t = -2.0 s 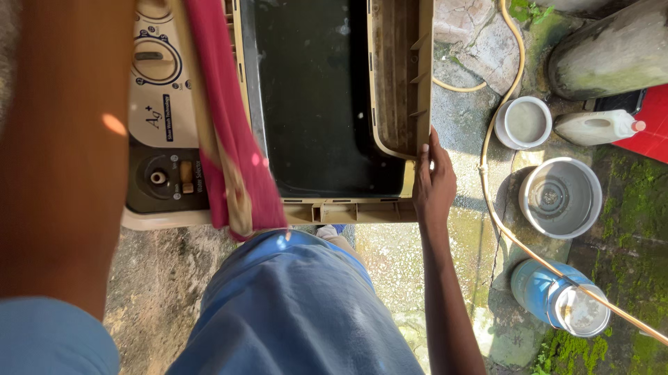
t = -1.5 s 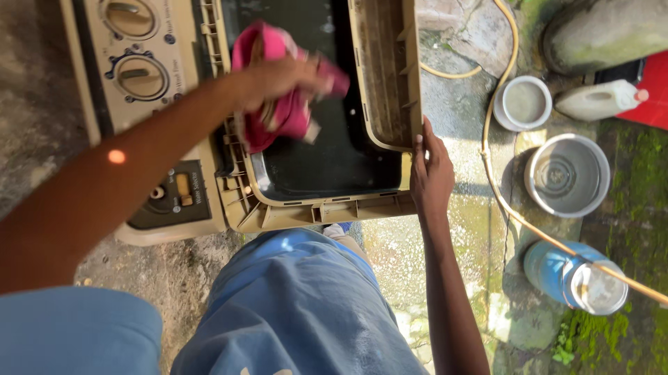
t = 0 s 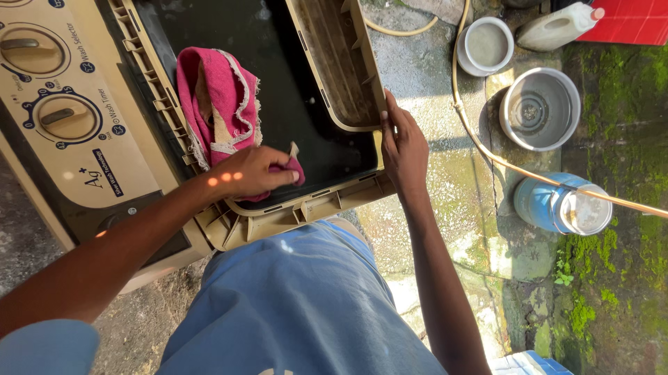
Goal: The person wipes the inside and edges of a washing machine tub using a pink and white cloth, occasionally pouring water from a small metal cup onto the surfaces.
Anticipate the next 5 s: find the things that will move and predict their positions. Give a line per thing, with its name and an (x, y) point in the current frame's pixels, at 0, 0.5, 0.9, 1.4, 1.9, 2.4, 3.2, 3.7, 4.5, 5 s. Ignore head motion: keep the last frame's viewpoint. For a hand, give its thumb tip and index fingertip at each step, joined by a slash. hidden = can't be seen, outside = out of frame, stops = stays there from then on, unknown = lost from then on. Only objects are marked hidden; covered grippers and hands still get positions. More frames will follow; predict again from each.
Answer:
pink and white cloth: (220, 109) (220, 112) (219, 113) (225, 117) (275, 126) (286, 131) (262, 132) (255, 134) (254, 122) (245, 118)
left hand: (294, 179)/(294, 180) (302, 196)/(291, 189) (302, 196)/(295, 190) (305, 179)/(317, 180) (382, 148)/(397, 142) (399, 151)/(411, 149) (288, 157)/(284, 164) (345, 178)/(336, 177) (340, 98)/(339, 98) (348, 110)/(341, 114)
right hand: (385, 114)/(387, 89) (385, 111)/(388, 85) (383, 110)/(386, 85) (384, 110)/(390, 86) (401, 161)/(406, 161) (413, 154)/(497, 142) (394, 135)/(399, 117) (417, 135)/(408, 121) (407, 134)/(400, 125) (406, 136)/(399, 129)

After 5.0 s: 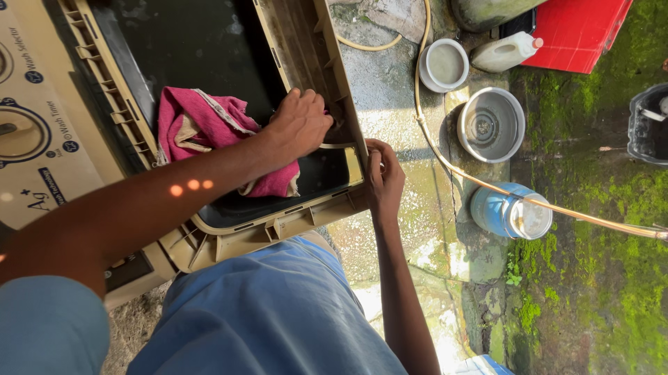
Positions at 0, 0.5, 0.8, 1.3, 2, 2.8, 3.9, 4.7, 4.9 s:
pink and white cloth: (214, 130) (215, 122) (216, 126) (216, 126) (218, 126) (225, 116) (246, 163) stops
left hand: (319, 124)/(313, 127) (311, 122)/(306, 122) (321, 135)/(316, 137) (322, 123)/(317, 124) (323, 122)/(315, 123) (315, 139)/(333, 139) (326, 139)/(321, 135) (305, 142)/(318, 146) (300, 141)/(305, 144)

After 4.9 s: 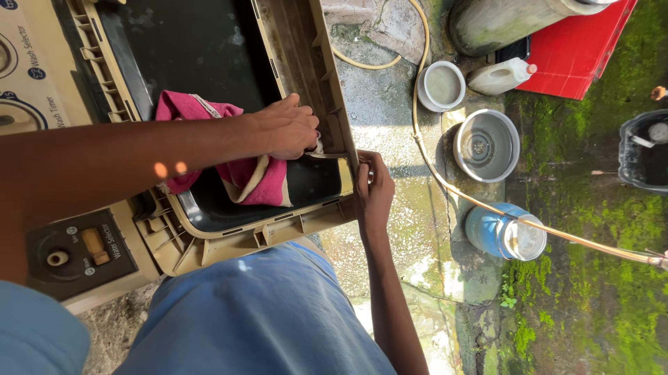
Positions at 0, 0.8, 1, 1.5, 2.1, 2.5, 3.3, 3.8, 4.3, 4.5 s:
pink and white cloth: (235, 169) (236, 158) (236, 156) (240, 158) (241, 160) (246, 158) (236, 162) (235, 167) (237, 162) (238, 156)
left hand: (295, 147)/(300, 151) (285, 126)/(284, 128) (287, 119)/(305, 126) (294, 119)/(288, 126) (318, 115)/(297, 121) (314, 130)/(307, 123) (300, 131)/(298, 118) (299, 112)/(297, 110) (292, 117)/(293, 111) (298, 104)/(295, 96)

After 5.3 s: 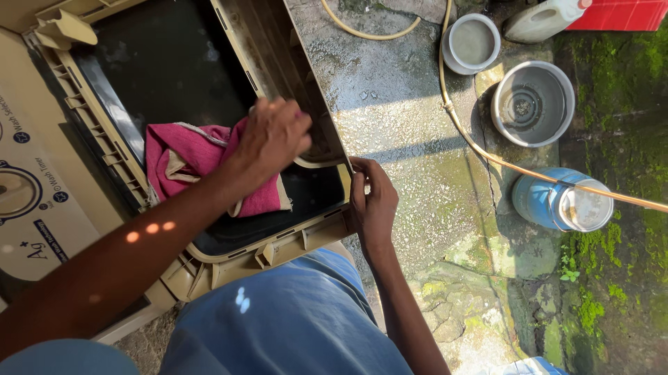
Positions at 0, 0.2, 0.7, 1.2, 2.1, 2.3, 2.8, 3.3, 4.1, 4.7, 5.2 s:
pink and white cloth: (206, 156) (202, 156) (203, 158) (205, 157) (203, 159) (204, 157) (205, 157) (204, 156) (207, 159) (232, 184) (211, 160)
left hand: (305, 138)/(298, 131) (302, 133)/(295, 126) (306, 148)/(301, 141) (313, 152)/(309, 141) (303, 136)/(297, 129) (306, 129)/(302, 123) (304, 126)/(301, 118) (292, 101)/(294, 98) (318, 146)/(314, 140) (307, 116)/(312, 130) (245, 130)/(262, 136)

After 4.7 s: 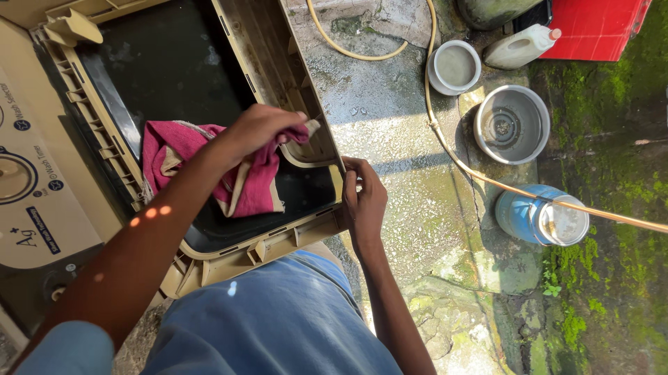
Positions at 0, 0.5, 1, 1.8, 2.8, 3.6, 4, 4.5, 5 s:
pink and white cloth: (228, 179) (209, 154) (182, 170) (201, 151) (209, 155) (205, 154) stops
steel cup with handle: hidden hidden outside outside (439, 89) (423, 90) (428, 86) stops
left hand: (303, 116)/(307, 131) (244, 126)/(259, 133) (222, 123)/(247, 135) (279, 104)/(297, 109) (376, 91)/(381, 95) (378, 97)/(374, 102) (374, 95)/(375, 101) (373, 94)/(371, 107) (372, 73)/(371, 101)
right hand: (350, 169)/(343, 161) (350, 160)/(351, 149) outside outside (466, 94)/(469, 108) (439, 89)/(458, 104) (443, 85)/(461, 100) stops

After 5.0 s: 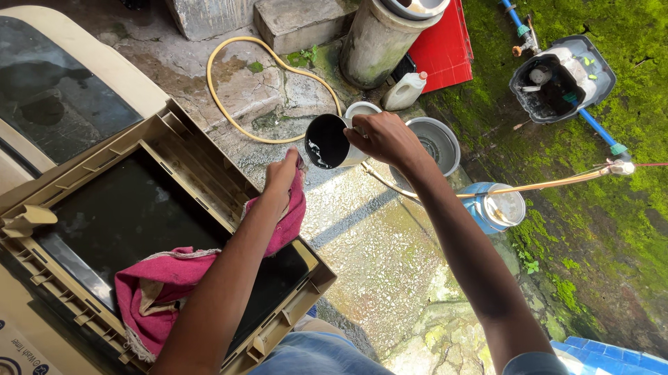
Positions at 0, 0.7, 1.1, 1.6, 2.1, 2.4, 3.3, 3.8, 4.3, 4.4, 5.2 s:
pink and white cloth: (181, 273) (184, 274) (185, 274) (188, 274) (190, 276) (167, 286) (161, 293) (183, 289) stops
steel cup with handle: (333, 142) (328, 141) (327, 144) (327, 138) (299, 96) (204, 61) (18, 117) stops
left hand: (294, 148)/(304, 167) (303, 161)/(303, 162) (300, 164)/(303, 160) (294, 155)/(299, 157) (301, 160)/(309, 160) (217, 201)/(231, 197) (153, 244)/(162, 240) (190, 224)/(193, 216) (267, 239)/(268, 231) (266, 242)/(267, 235) (260, 241)/(269, 236)
right hand: (345, 134)/(365, 138) (341, 133)/(359, 138) (340, 135)/(358, 139) (346, 126)/(359, 134) (338, 78)/(342, 92) (255, 40)/(261, 54) (42, 61)/(73, 57) (281, 216)/(290, 197) (284, 225)/(289, 212) stops

